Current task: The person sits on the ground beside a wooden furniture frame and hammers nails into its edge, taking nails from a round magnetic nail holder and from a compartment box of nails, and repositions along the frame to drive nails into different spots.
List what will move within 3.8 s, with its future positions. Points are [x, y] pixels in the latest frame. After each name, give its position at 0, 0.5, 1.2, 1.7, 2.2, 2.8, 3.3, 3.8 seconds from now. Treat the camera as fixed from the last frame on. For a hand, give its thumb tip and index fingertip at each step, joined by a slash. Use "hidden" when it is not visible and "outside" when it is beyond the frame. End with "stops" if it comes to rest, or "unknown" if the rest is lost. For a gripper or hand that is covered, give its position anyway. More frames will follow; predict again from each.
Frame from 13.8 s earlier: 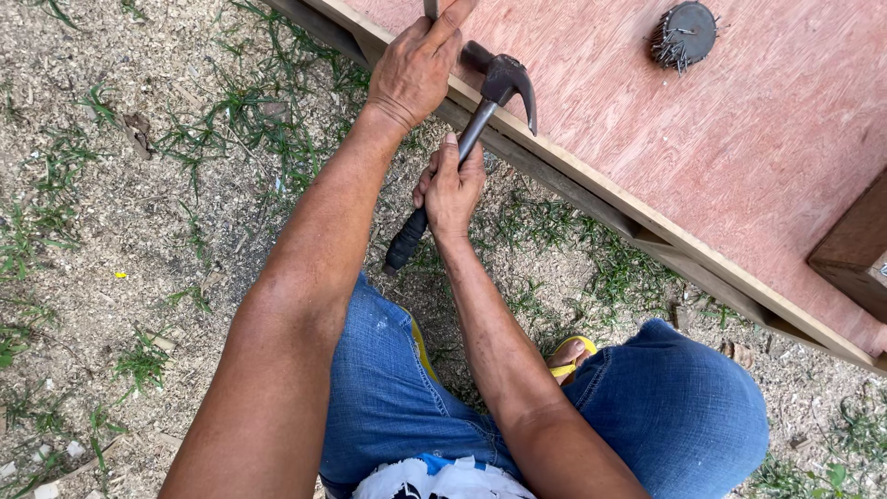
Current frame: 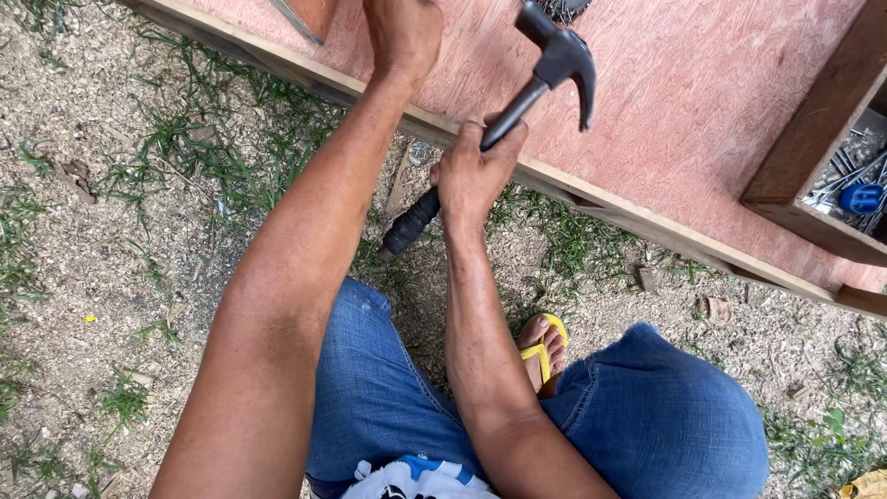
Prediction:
claw hammer with black grip: [499, 128] [491, 55] outside outside outside outside outside outside
right hand: [471, 115]/[486, 121] [467, 37]/[483, 31] outside outside outside outside outside outside

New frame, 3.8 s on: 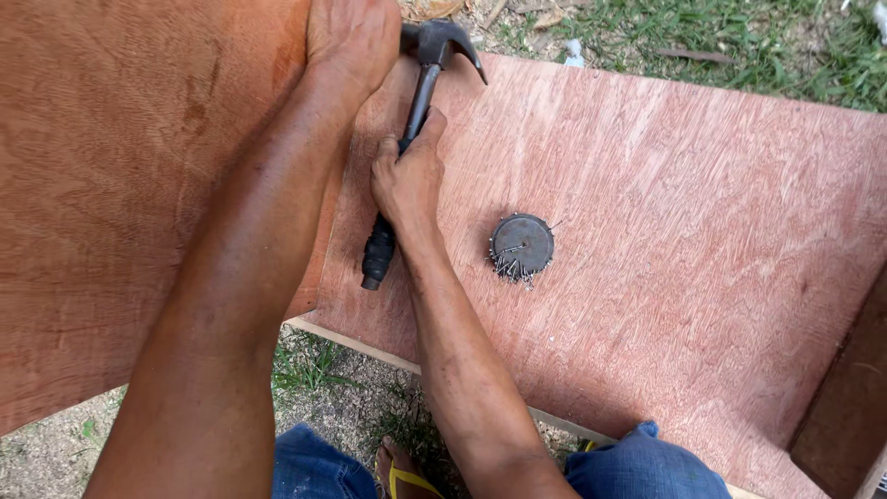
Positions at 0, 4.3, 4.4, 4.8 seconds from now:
claw hammer with black grip: [410, 136] [388, 168] [387, 193] [399, 215]
small steel nail: [557, 225] [557, 225] [557, 225] [523, 207]
left hand: [393, 12]/[386, 22] [423, 10]/[415, 9] unknown
right hand: [394, 138]/[428, 108] [371, 168]/[401, 134] [368, 187]/[397, 155] [376, 248]/[399, 216]

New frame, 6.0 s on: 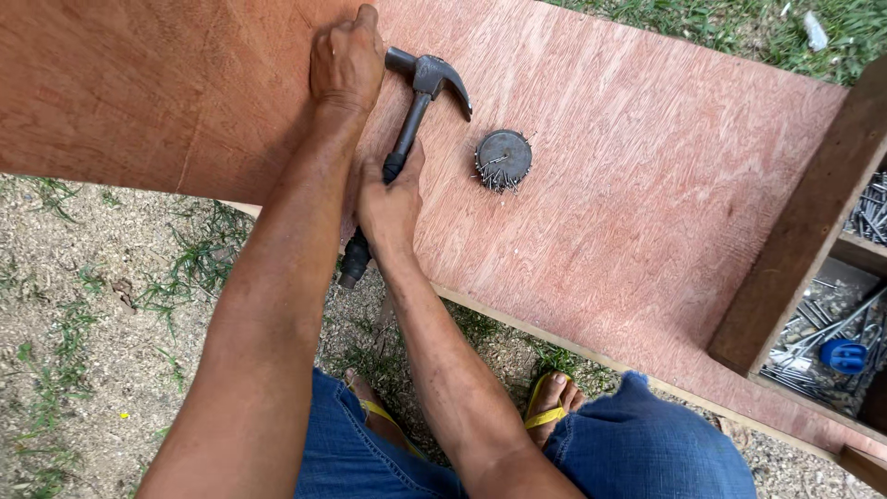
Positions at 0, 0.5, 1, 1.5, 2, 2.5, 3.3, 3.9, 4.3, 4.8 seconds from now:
claw hammer with black grip: [399, 152] [397, 130] [395, 122] [399, 119] [404, 126] [399, 115] [391, 118] [389, 128] [380, 115] [387, 117]
left hand: [378, 11]/[371, 9] [366, 13]/[360, 7] [365, 12]/[361, 14] [367, 14]/[359, 11] [357, 49]/[351, 17] [363, 102]/[343, 40] [335, 53]/[352, 99] [337, 50]/[350, 90] [337, 53]/[353, 91] [339, 53]/[354, 83]
right hand: [374, 158]/[419, 131] [376, 138]/[421, 104] [379, 134]/[427, 97] [379, 136]/[427, 101] [379, 137]/[434, 107] [382, 124]/[430, 88] [371, 132]/[423, 97] [360, 137]/[422, 109] [358, 138]/[415, 108] [361, 127]/[414, 93]

